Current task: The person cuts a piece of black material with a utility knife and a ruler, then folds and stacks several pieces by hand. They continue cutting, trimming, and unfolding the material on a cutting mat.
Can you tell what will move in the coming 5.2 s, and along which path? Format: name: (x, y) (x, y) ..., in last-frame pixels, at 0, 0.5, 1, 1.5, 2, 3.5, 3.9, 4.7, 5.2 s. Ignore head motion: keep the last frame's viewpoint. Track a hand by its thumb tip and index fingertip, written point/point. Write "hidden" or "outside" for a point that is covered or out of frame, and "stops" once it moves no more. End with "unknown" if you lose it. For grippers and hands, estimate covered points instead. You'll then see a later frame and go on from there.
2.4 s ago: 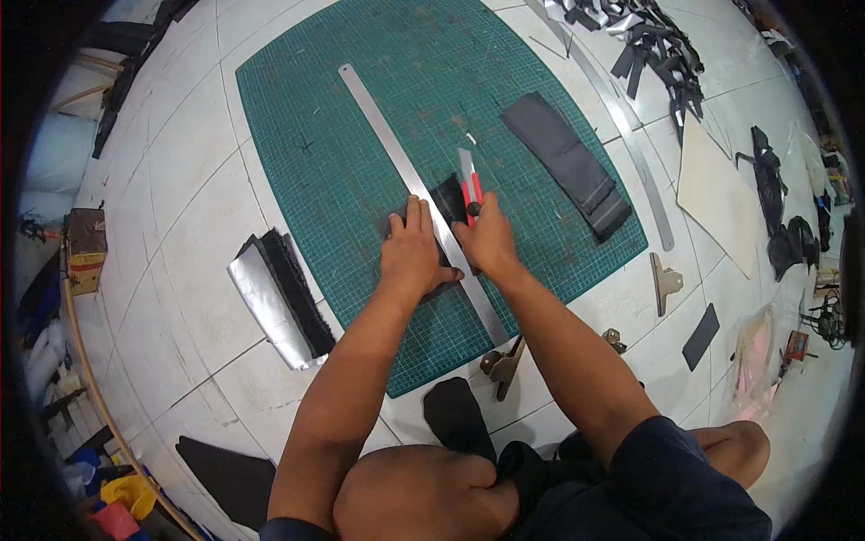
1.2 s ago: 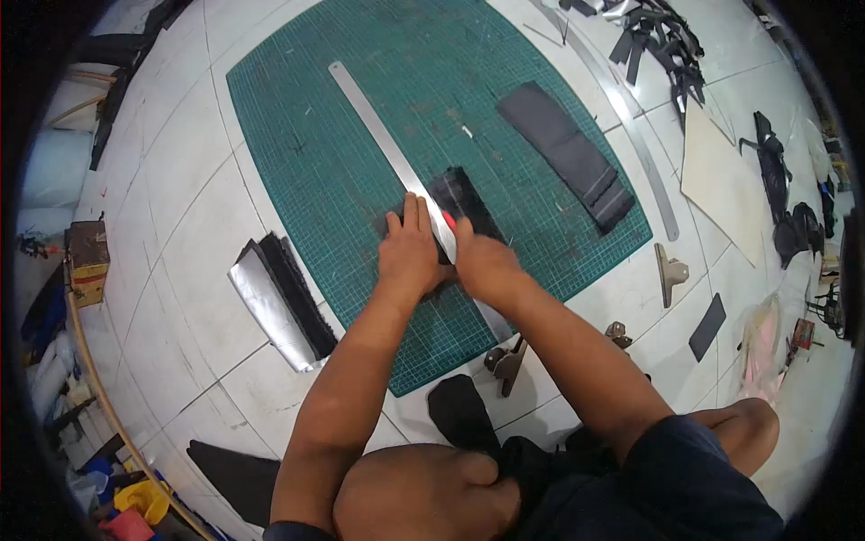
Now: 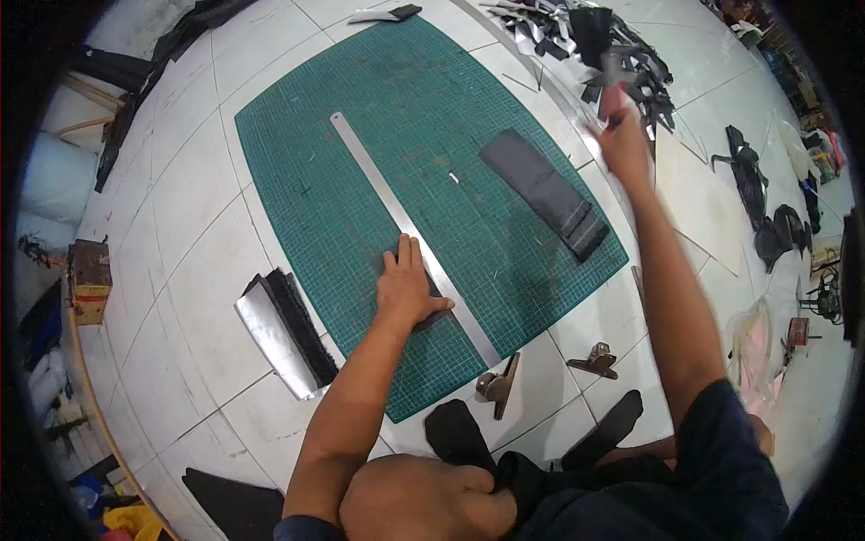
red utility knife: (612, 95) (497, 273) (544, 249) (550, 265) stops
short steel ruler: (412, 234) (427, 215) (445, 201) (454, 211) stops
dark rectangular template card: hidden (431, 285) (430, 285) (425, 281) (419, 285) (323, 273) stops
stack of short black sheets: hidden hidden hidden hidden (435, 256) (415, 275) (419, 284) (713, 344) (697, 340)
left hand: (449, 307)/(410, 239) (423, 282)/(403, 234) (423, 287)/(400, 239) (422, 285)/(398, 231) (401, 253)/(397, 247) (402, 270)/(387, 249) (409, 280)/(403, 268) (456, 272)/(443, 256) (462, 276)/(450, 259)
right hand: (581, 123)/(612, 113) (499, 306)/(514, 288) (542, 269)/(556, 257) (472, 301)/(482, 273) (468, 279)/(481, 264) (423, 290)/(442, 261) (428, 279)/(436, 255) (721, 337)/(715, 337) (707, 335)/(701, 338)

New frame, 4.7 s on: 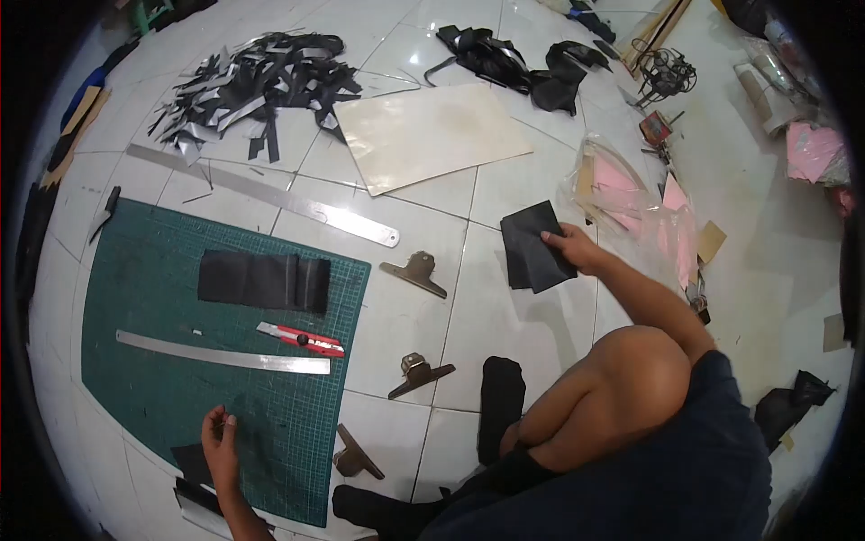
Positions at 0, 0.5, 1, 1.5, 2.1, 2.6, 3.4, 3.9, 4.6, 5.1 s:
stack of short black sheets: (539, 246) (527, 251) (520, 253) stops
stack of long black sheets: (264, 280) (264, 280) (264, 280) (267, 284) (269, 282) (266, 277) (191, 419) (259, 432) stops
left hand: (229, 417)/(222, 407) (240, 412)/(230, 403) (214, 362)/(203, 350) (221, 278)/(197, 275) (233, 277)/(207, 274) (220, 274)/(218, 271) (215, 474)/(184, 439) (251, 444)/(245, 435) (266, 454)/(256, 441) (264, 453)/(256, 440)
right hand: (541, 234)/(538, 236) (532, 238)/(532, 244) (544, 240)/(552, 226) (544, 249)/(546, 238) (538, 249)/(537, 237) (510, 244)/(507, 227) (180, 436)/(177, 419) (283, 400)/(289, 356) (284, 422)/(244, 421) (285, 410)/(273, 401)

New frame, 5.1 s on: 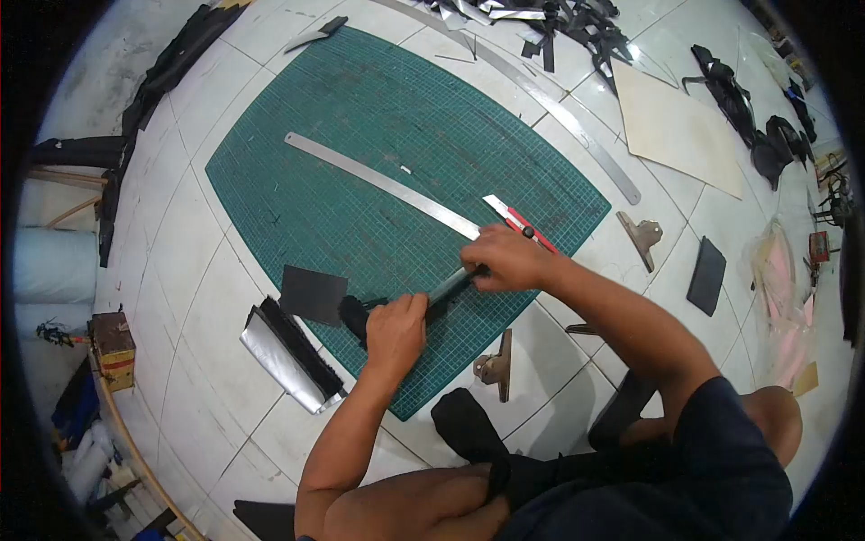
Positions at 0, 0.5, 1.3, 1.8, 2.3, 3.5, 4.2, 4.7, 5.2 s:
stack of long black sheets: (427, 302) (433, 300) (438, 295) (438, 291) (437, 293) (427, 290) (416, 290) (407, 288) (404, 289)
left hand: (420, 317)/(422, 300) (427, 312)/(426, 293) (425, 314)/(427, 289) (432, 309)/(427, 291) (429, 310)/(424, 294) (422, 307)/(412, 292) (408, 306)/(399, 295) (395, 307)/(387, 297) (390, 314)/(380, 301)
right hand: (484, 286)/(476, 271) (481, 274)/(500, 236) (472, 285)/(489, 254) (469, 289)/(480, 256) (470, 287)/(476, 270) (459, 276)/(459, 244) (457, 270)/(459, 259) stops

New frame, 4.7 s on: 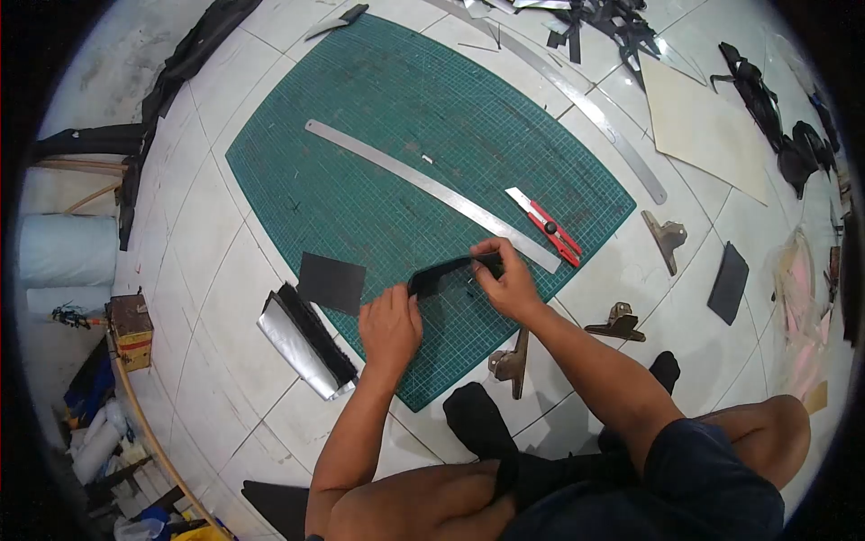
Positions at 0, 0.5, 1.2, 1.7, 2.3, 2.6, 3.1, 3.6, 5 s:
dark rectangular template card: (331, 283) (331, 283) (331, 283) (331, 283) (331, 283) (331, 283) (331, 283) (331, 283) (405, 256)
stack of long black sheets: (424, 280) (421, 281) (422, 281) (414, 295) (411, 290) (408, 289) (398, 285) (391, 284) (368, 312)
left hand: (411, 299)/(404, 288) (406, 306)/(396, 292) (410, 307)/(402, 298) (382, 302)/(376, 299) (385, 300)/(375, 292) (379, 300)/(370, 288) (444, 304)/(435, 275) (440, 301)/(434, 275) (442, 303)/(431, 283)
right hand: (477, 264)/(479, 250) (475, 260)/(478, 247) (475, 260)/(480, 248) (456, 255)/(463, 242) (453, 251)/(463, 237) (452, 248)/(461, 234) (455, 247)/(465, 231) (454, 250)/(464, 238) (434, 223)/(435, 208)

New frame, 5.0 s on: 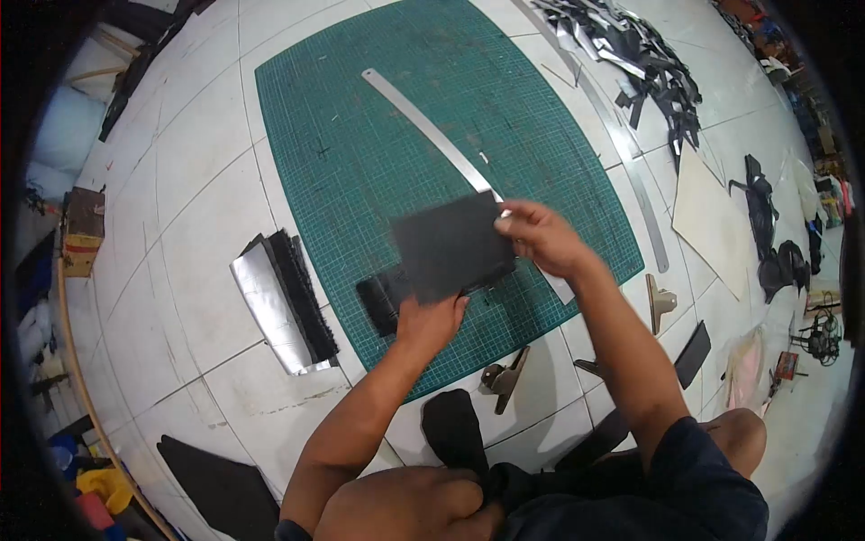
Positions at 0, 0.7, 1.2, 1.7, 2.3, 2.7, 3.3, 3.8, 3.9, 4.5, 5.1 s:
dark rectangular template card: (453, 246) (452, 269) (452, 269) (450, 271) (452, 268) (450, 268) (454, 269) (453, 268) (453, 268) (475, 263) (475, 263)
left hand: (463, 303)/(457, 280) (461, 302)/(459, 288) (463, 303)/(459, 286) (399, 307)/(392, 278) (435, 319)/(419, 272) (434, 319)/(419, 270) (432, 317)/(418, 271) (432, 317)/(416, 271) (436, 306)/(420, 262) (494, 287)/(490, 247) (487, 279)/(483, 246)
right hand: (499, 225)/(492, 209) (490, 255)/(495, 238) (491, 254)/(496, 238) (492, 254)/(496, 239) (493, 253)/(499, 241) (493, 253)/(501, 243) (521, 254)/(520, 241) (509, 281)/(501, 269) (509, 281)/(501, 270) (549, 282)/(561, 270) (533, 300)/(544, 282)

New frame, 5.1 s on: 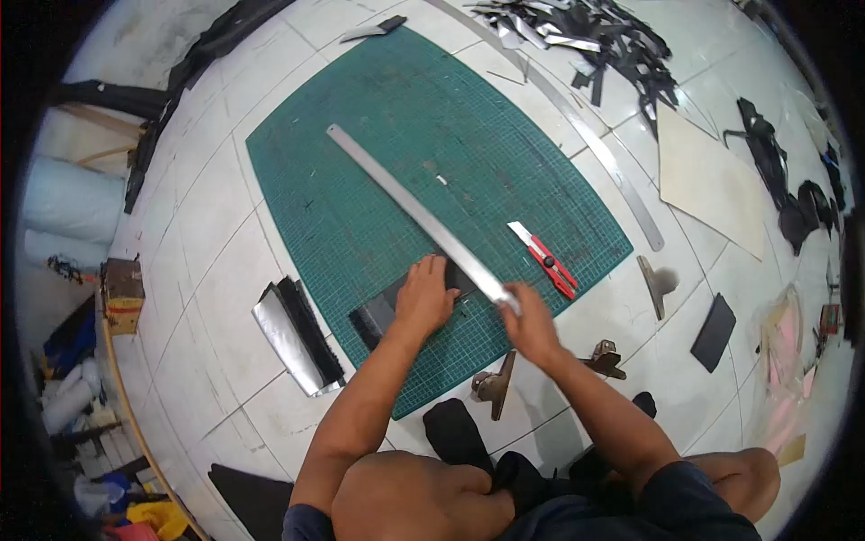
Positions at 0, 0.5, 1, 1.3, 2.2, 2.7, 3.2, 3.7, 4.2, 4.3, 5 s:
red utility knife: (543, 260) (543, 260) (543, 260) (543, 260) (543, 260) (533, 256) (470, 260) (461, 257) (507, 311) (499, 297) (467, 264)
short steel ruler: (420, 216) (428, 228) stops
left hand: (455, 293)/(445, 264) (464, 291)/(445, 257) (465, 291)/(444, 251) (466, 291)/(443, 251) (468, 295)/(443, 252) (466, 294)/(439, 241) stops
right hand: (501, 306)/(510, 287) (496, 333)/(504, 311) (495, 337)/(503, 311) (494, 338)/(503, 311) (496, 336)/(505, 312) (537, 275)/(551, 262) (478, 292)/(487, 275) (474, 289)/(477, 273) (524, 338)/(525, 325) (517, 330)/(518, 315) (483, 292)/(485, 279)

